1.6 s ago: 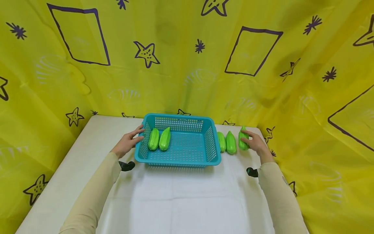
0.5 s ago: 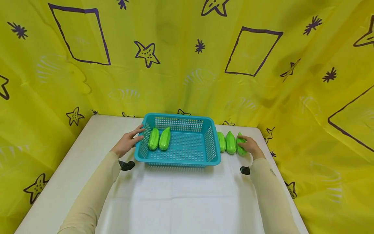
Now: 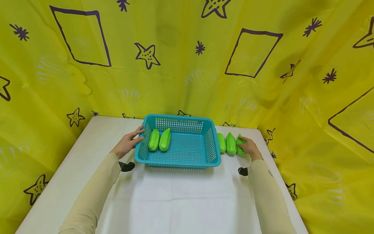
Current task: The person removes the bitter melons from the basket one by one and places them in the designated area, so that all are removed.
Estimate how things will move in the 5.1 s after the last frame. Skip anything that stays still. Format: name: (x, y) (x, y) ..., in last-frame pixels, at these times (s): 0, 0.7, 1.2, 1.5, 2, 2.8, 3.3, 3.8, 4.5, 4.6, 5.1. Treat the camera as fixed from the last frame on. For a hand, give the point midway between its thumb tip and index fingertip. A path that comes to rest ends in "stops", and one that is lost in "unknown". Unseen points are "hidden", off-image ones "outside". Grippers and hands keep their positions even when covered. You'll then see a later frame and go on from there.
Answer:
right hand: (242, 141) (241, 141) (243, 140) (242, 140) (246, 135) (236, 118) (219, 114) (204, 114) (186, 117) (184, 118) (174, 125)

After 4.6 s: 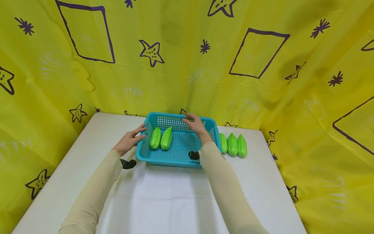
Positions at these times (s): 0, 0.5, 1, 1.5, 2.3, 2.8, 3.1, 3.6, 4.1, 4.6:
green bitter melon: (167, 138) (167, 138) (167, 138) (166, 140) (173, 140) (176, 140) (178, 139) (181, 139) (183, 137) (183, 127)
right hand: (186, 117) (176, 124) (169, 131) (166, 136) (171, 136) (174, 136) (175, 136) (179, 133) (181, 130) (184, 120)

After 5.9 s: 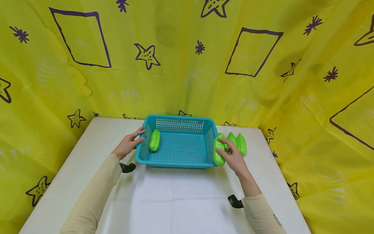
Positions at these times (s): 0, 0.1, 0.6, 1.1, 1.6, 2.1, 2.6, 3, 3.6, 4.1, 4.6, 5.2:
green bitter melon: (219, 152) (224, 152) (232, 166) (227, 169) stops
right hand: (220, 144) (225, 144) (232, 157) (226, 161) (227, 159) (227, 159) (227, 159) (227, 160) (237, 150) (242, 136) (237, 125) (210, 106)

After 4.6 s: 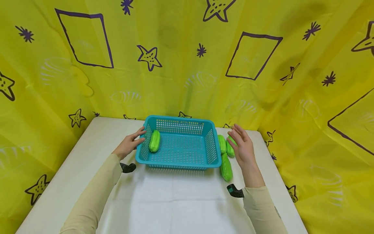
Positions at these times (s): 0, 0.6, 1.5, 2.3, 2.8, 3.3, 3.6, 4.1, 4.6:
green bitter melon: (154, 141) (154, 141) (154, 141) (154, 141) (154, 143) (155, 144) (159, 145) (165, 143) (167, 141)
right hand: (237, 127) (211, 108) (168, 120) (156, 133) (154, 138) (154, 140) (155, 141) (163, 140) (166, 138)

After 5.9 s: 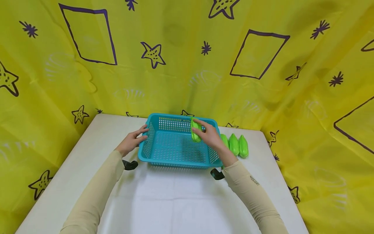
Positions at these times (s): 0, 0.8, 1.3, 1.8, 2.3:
green bitter melon: (196, 131) (228, 148) (244, 161) (242, 170) (241, 171)
right hand: (195, 124) (229, 141) (245, 156) (242, 164) (241, 165)

